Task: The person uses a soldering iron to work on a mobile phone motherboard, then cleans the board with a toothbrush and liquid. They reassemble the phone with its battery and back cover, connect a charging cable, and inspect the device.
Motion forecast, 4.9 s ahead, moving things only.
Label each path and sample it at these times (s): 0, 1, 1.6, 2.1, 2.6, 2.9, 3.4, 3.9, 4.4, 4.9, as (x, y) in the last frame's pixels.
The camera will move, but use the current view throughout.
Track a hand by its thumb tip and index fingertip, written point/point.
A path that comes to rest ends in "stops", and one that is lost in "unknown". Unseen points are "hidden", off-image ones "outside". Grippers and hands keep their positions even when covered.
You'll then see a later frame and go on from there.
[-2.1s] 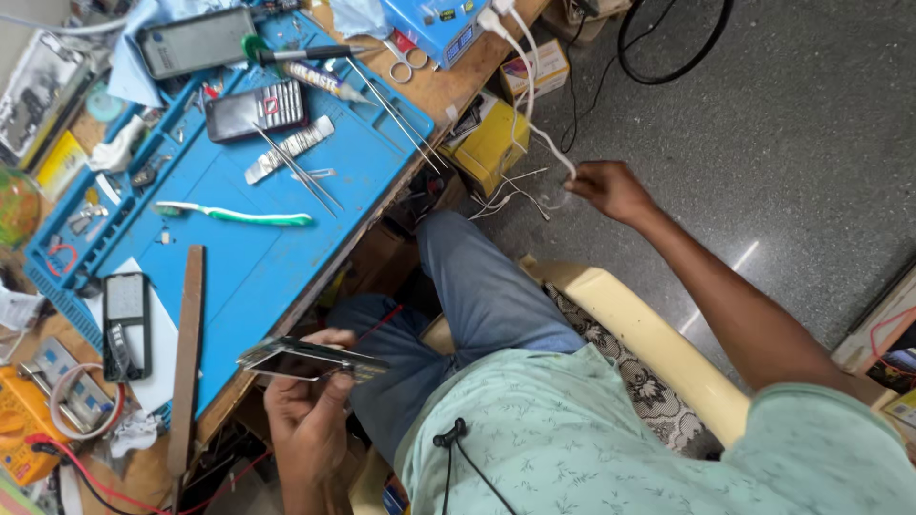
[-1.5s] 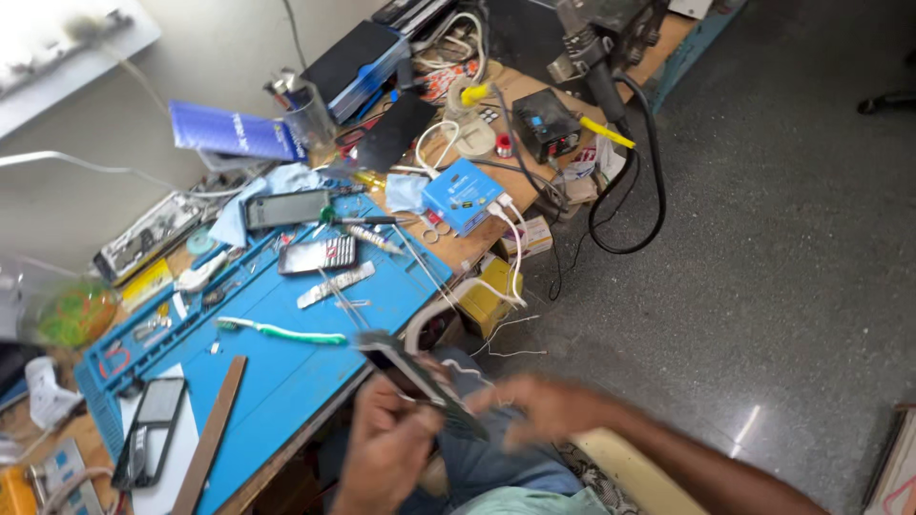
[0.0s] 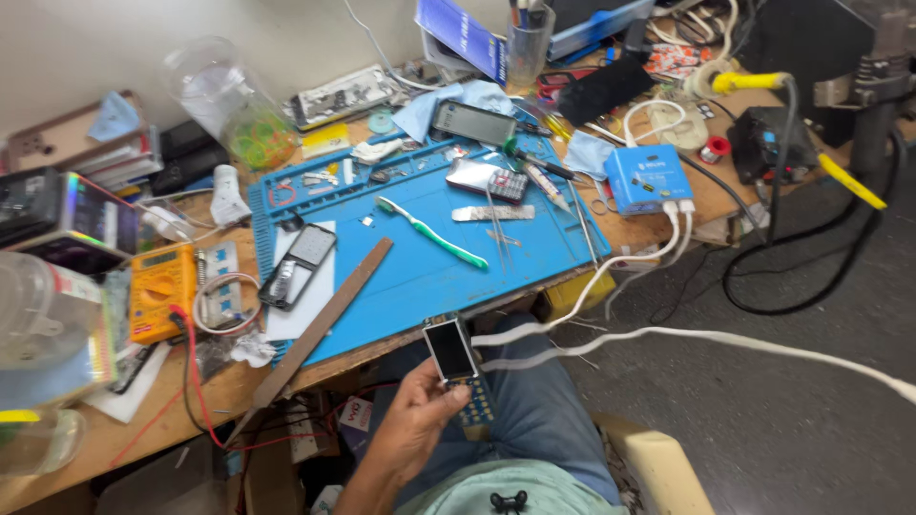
keypad phone with exposed circuit board: (459, 372) (407, 312) (408, 307) (406, 310) (401, 312) (409, 313) (421, 290) (501, 310) (622, 316) (655, 360)
white multi-head charging cable: hidden (582, 395) (567, 396) (558, 419) (560, 424) (554, 425) (501, 409) (518, 409) (607, 427) (626, 491)
left hand: (460, 389)/(454, 363) (418, 320)/(414, 305) (414, 308)/(420, 304) (415, 314)/(418, 308) (420, 318)/(413, 308) (430, 321)/(419, 309) (443, 314)/(432, 294) (502, 341)/(501, 331) (616, 345)/(611, 337) (653, 389)/(649, 389)

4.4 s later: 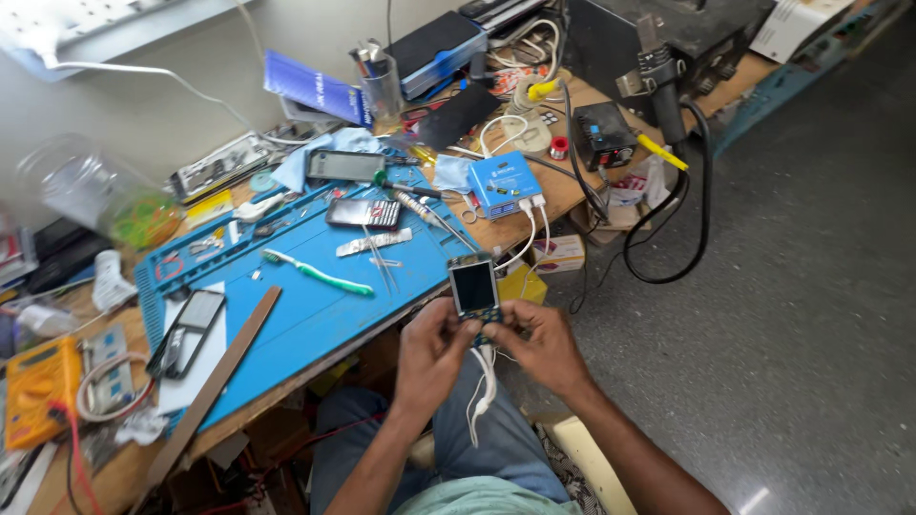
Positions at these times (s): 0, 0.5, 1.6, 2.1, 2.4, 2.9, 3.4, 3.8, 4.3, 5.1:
keypad phone with exposed circuit board: (477, 298) (526, 333) (527, 361) (593, 335) (701, 318) (553, 329) (559, 337) (558, 343) (560, 335) (546, 334)
white multi-head charging cable: (484, 402) (533, 464) (544, 481) (578, 455) (658, 429) (570, 441) stops
left hand: (473, 324)/(468, 318) (529, 359)/(526, 360) (531, 388)/(526, 386) (593, 363)/(580, 352) (677, 351)/(661, 337) (556, 357)/(551, 350) (558, 361)/(546, 361) (560, 369)/(553, 364) (565, 363)/(560, 350) (551, 361)/(546, 356)
right hand: (487, 331)/(484, 323) (535, 361)/(528, 355) (539, 387)/(528, 377) (598, 363)/(588, 350) (685, 349)/(678, 340) (559, 355)/(551, 344) (567, 361)/(561, 350) (562, 358)/(556, 351) (567, 352)/(560, 341) (556, 365)/(551, 346)

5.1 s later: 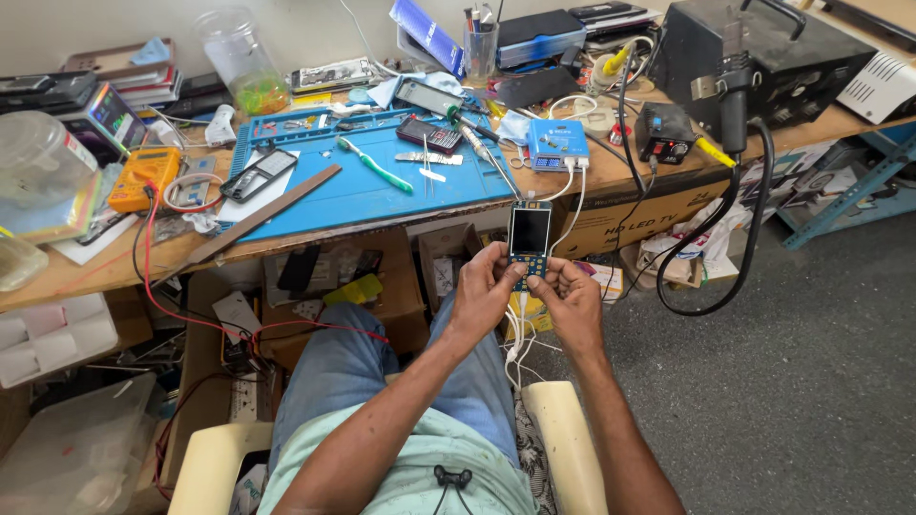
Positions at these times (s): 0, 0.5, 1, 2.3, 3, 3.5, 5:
keypad phone with exposed circuit board: (528, 245) (530, 245) (529, 243) (507, 250) (517, 257) (514, 257) (526, 248)
white multi-head charging cable: (512, 353) (512, 353) (519, 348) (489, 356) (488, 359) (489, 364) (513, 353)
left hand: (523, 266)/(521, 262) (523, 266)/(514, 269) (534, 267)/(508, 217) (484, 243)/(520, 240) (488, 248)/(524, 250) (487, 245)/(520, 247) (523, 276)/(524, 262)
right hand: (529, 280)/(531, 264) (530, 280)/(531, 266) (531, 276)/(539, 261) (540, 270)/(535, 246) (529, 268)/(524, 247) (517, 266)/(514, 241) (531, 280)/(534, 258)

